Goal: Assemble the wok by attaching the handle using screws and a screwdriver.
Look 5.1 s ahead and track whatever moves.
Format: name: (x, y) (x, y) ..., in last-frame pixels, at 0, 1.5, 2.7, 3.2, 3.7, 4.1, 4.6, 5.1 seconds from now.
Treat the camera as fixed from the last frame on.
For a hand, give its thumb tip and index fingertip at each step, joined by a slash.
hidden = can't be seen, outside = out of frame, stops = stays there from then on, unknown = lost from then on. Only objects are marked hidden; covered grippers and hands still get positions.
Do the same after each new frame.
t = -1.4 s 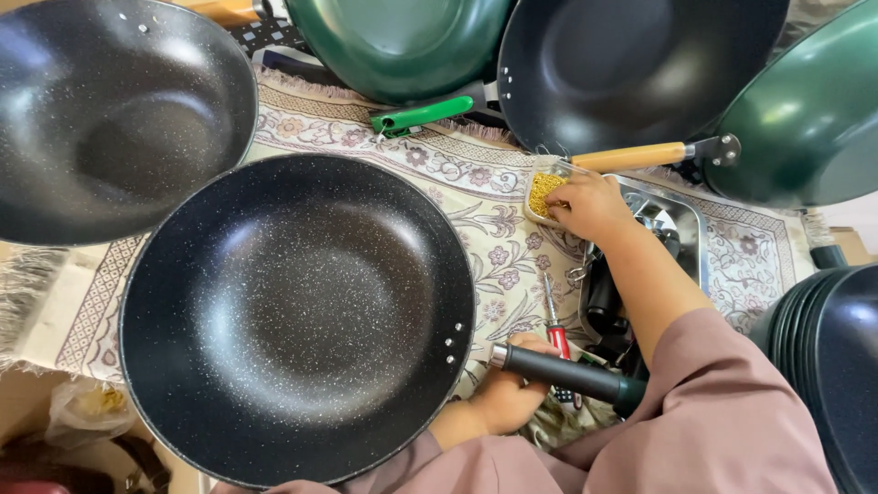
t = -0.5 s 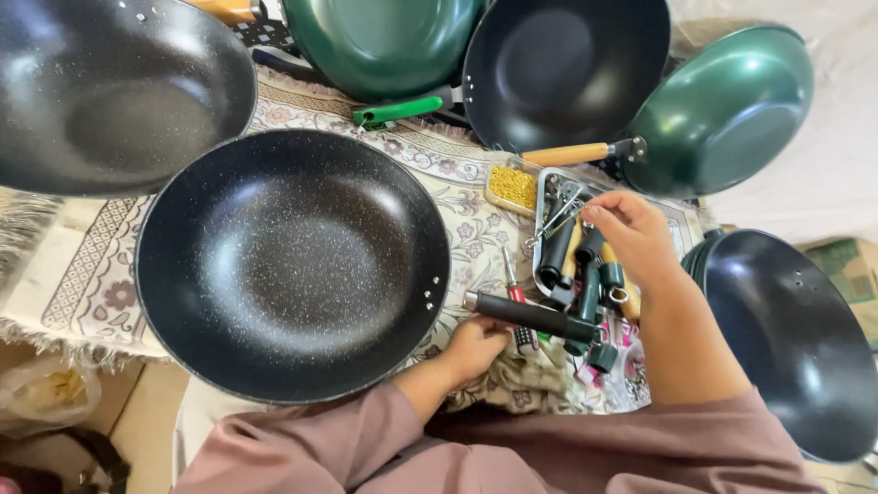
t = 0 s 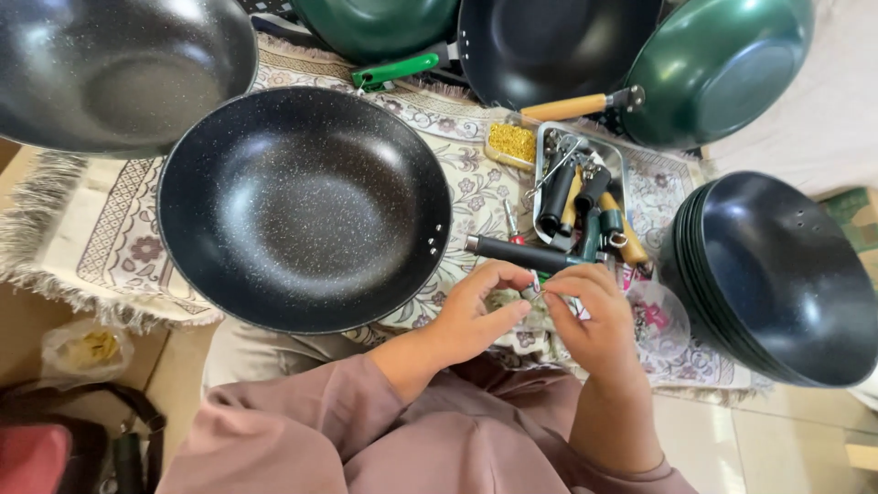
black speckled wok with handle: (311, 211) (311, 211) (311, 211) (311, 211) (311, 211) (311, 211) (308, 198) (322, 189)
short gold ball chain: (536, 283) (524, 307) hidden (538, 352) (575, 333) (632, 277) (623, 260) (625, 283)
left hand: (530, 303)/(528, 277) (516, 305)/(519, 301) (527, 344)/(544, 348) (540, 345)/(554, 346) (533, 336)/(547, 323) (551, 320)/(562, 312) (577, 286)/(580, 282) (577, 289)/(577, 281)
right hand: (545, 291)/(544, 287) (522, 306)/(528, 301) (518, 356)/(515, 338) (523, 360)/(524, 349) (581, 339)/(582, 331) (641, 283)/(643, 275) (631, 263)/(632, 257) (635, 284)/(636, 276)

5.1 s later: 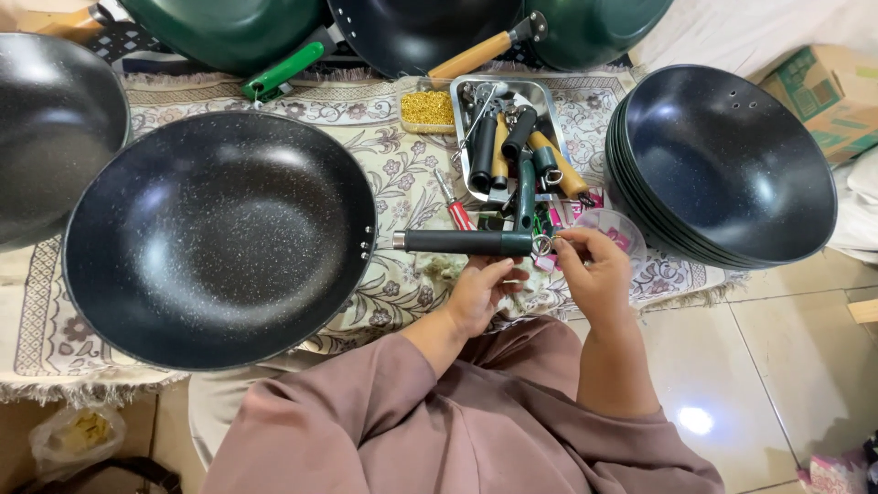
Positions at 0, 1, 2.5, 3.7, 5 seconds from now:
short gold ball chain: (551, 244) (543, 273) hidden hidden hidden
dark green handle end cap: (543, 222) (543, 222) (543, 222) (534, 233) (497, 166)
left hand: (514, 261)/(513, 252) (526, 286)/(530, 284) (510, 326)/(517, 314) (479, 381)/(490, 368) (485, 375)/(492, 375)
right hand: (560, 243)/(559, 234) (549, 276)/(548, 269) (532, 285)/(536, 281) (532, 239)/(530, 222) (515, 351)/(512, 342)

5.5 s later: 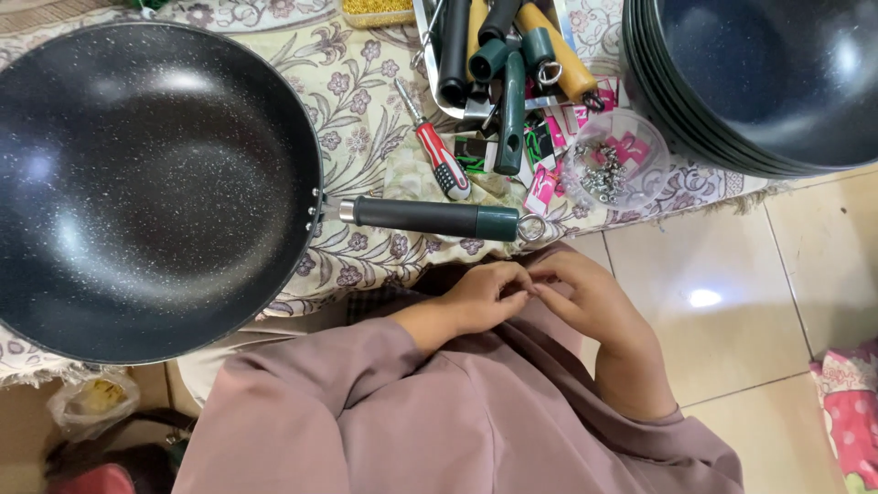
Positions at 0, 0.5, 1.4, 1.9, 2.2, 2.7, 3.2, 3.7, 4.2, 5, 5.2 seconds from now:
short gold ball chain: hidden (532, 278) (534, 277) hidden hidden hidden hidden hidden hidden (532, 243) (514, 252)
green and black tag with white back: (539, 144) (539, 144) (539, 144) (539, 144) (539, 144) (539, 144) (532, 141) (565, 128) (573, 191) (443, 280) (448, 279)
left hand: (526, 295)/(531, 287) (529, 280)/(530, 276) (510, 280)/(514, 272) (523, 281)/(535, 274) (517, 272)/(523, 270) (522, 277)/(524, 266) (534, 273)/(554, 239) (556, 259)/(570, 213) (545, 346)/(559, 329) (481, 246)/(487, 212) (483, 248)/(493, 220)
right hand: (529, 287)/(524, 273) (534, 284)/(529, 268) (553, 274)/(556, 270) (531, 283)/(525, 258) (521, 277)/(515, 255) (577, 167)/(560, 165) (548, 143)/(540, 129) (575, 108)/(576, 103) (629, 183)/(622, 181) (562, 248)/(548, 225) (548, 253)/(537, 234)

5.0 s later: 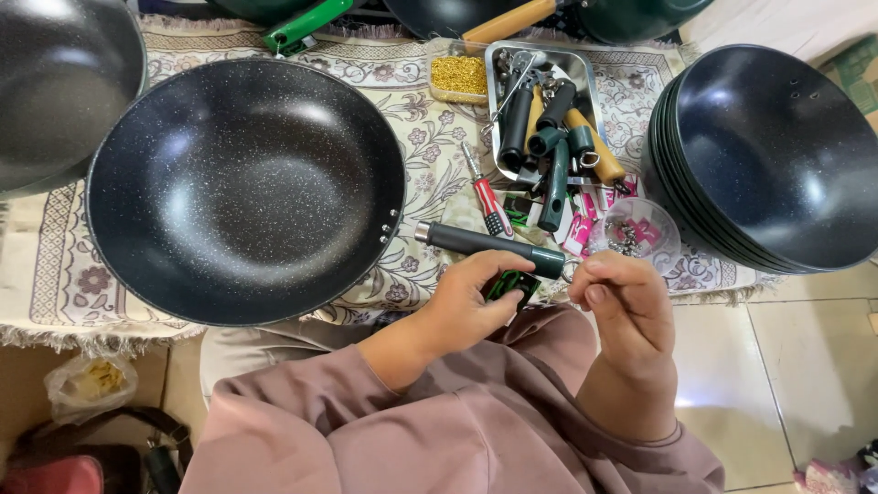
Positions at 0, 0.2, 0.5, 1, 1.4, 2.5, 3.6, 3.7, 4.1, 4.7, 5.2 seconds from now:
short gold ball chain: (571, 283) (557, 287) (538, 287) (529, 286) (530, 283) (535, 286) (538, 307) (537, 310) (532, 312) (533, 306) (527, 307)
green and black tag with white back: (513, 288) (512, 292) (511, 297) (506, 296) (509, 293) (518, 296) (522, 312) (522, 314) (519, 313) (522, 311) (515, 308)
left hand: (519, 285)/(531, 256) (518, 288)/(531, 265) (523, 297)/(535, 273) (517, 291)/(530, 273) (517, 294)/(527, 266) (521, 296)/(530, 265) (528, 314)/(541, 287) (525, 315)/(541, 288) (526, 314)/(540, 288) (524, 310)/(538, 284) (516, 304)/(531, 280)
right hand: (594, 291)/(587, 269) (585, 291)/(580, 274) (564, 290)/(551, 276) (553, 284)/(541, 275) (555, 280)/(541, 274) (556, 283)/(536, 282) (551, 304)/(542, 289) (548, 306)/(540, 294) (545, 303)/(542, 300) (553, 299)/(538, 288) (533, 321)/(523, 297)

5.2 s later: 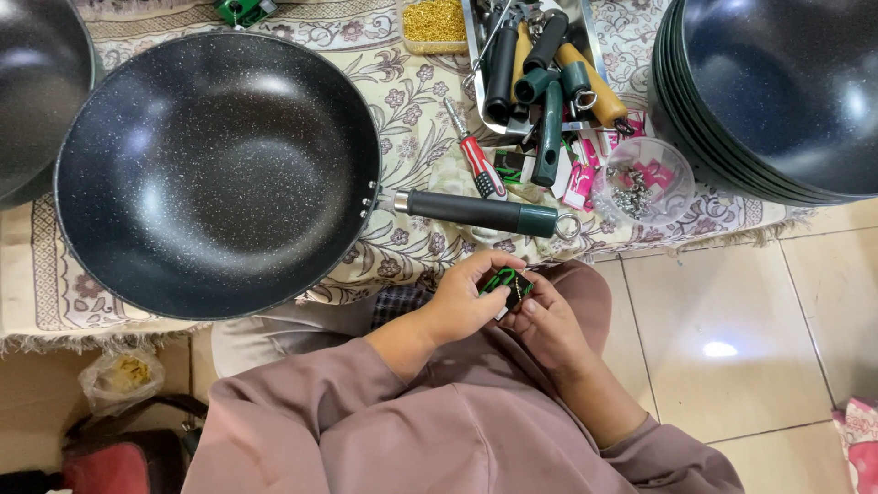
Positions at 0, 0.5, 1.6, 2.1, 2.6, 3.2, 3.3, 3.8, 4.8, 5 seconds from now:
green and black tag with white back: (506, 291) (498, 308) (500, 283) (501, 282) (499, 293) (505, 310) (502, 297) (494, 252) stops
left hand: (506, 288)/(520, 261) (512, 282)/(520, 272) (500, 275)/(505, 255) (500, 275)/(503, 256) (500, 272)/(505, 259) (506, 276)/(509, 267) (505, 275)/(509, 266) (481, 241)/(484, 233) (489, 263)/(497, 250) (490, 266)/(499, 256)
right hand: (527, 302)/(517, 276) (509, 308)/(517, 306) (530, 284)/(522, 273) (524, 288)/(515, 279) (531, 286)/(519, 279) (513, 294)/(514, 292) (510, 293)/(514, 296) (521, 263)/(518, 266) (504, 267)/(512, 256) (499, 268)/(510, 256)

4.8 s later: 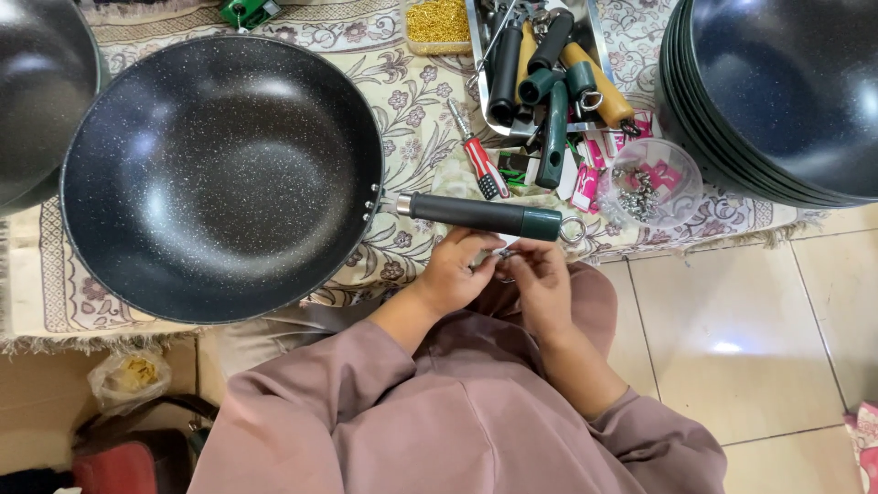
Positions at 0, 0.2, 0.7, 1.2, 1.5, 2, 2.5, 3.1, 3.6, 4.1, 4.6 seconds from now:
short gold ball chain: hidden hidden (515, 267) (516, 274) (517, 279) (535, 268) hidden hidden hidden hidden hidden
green and black tag with white back: (502, 244) (502, 244) (519, 260) (517, 283) (515, 297) (537, 279) (559, 254) (560, 257) (554, 258) hidden hidden
left hand: (497, 255)/(505, 241) (498, 257)/(507, 247) (500, 266)/(506, 249) (508, 274)/(521, 268) (506, 280)/(515, 271) (516, 276)/(523, 267) (567, 239)/(566, 240) (573, 228)/(568, 221) (580, 231)/(566, 231) (593, 234)/(579, 234) (583, 251)/(563, 253)
right hand: (512, 259)/(521, 248) (507, 260)/(518, 249) (534, 268)/(541, 261) (511, 291)/(511, 281) (523, 286)/(521, 282) (558, 259)/(558, 262) (575, 227)/(566, 231) (573, 231)/(563, 231) (560, 240)/(558, 236) (563, 236)/(561, 250) (564, 242)/(561, 238)

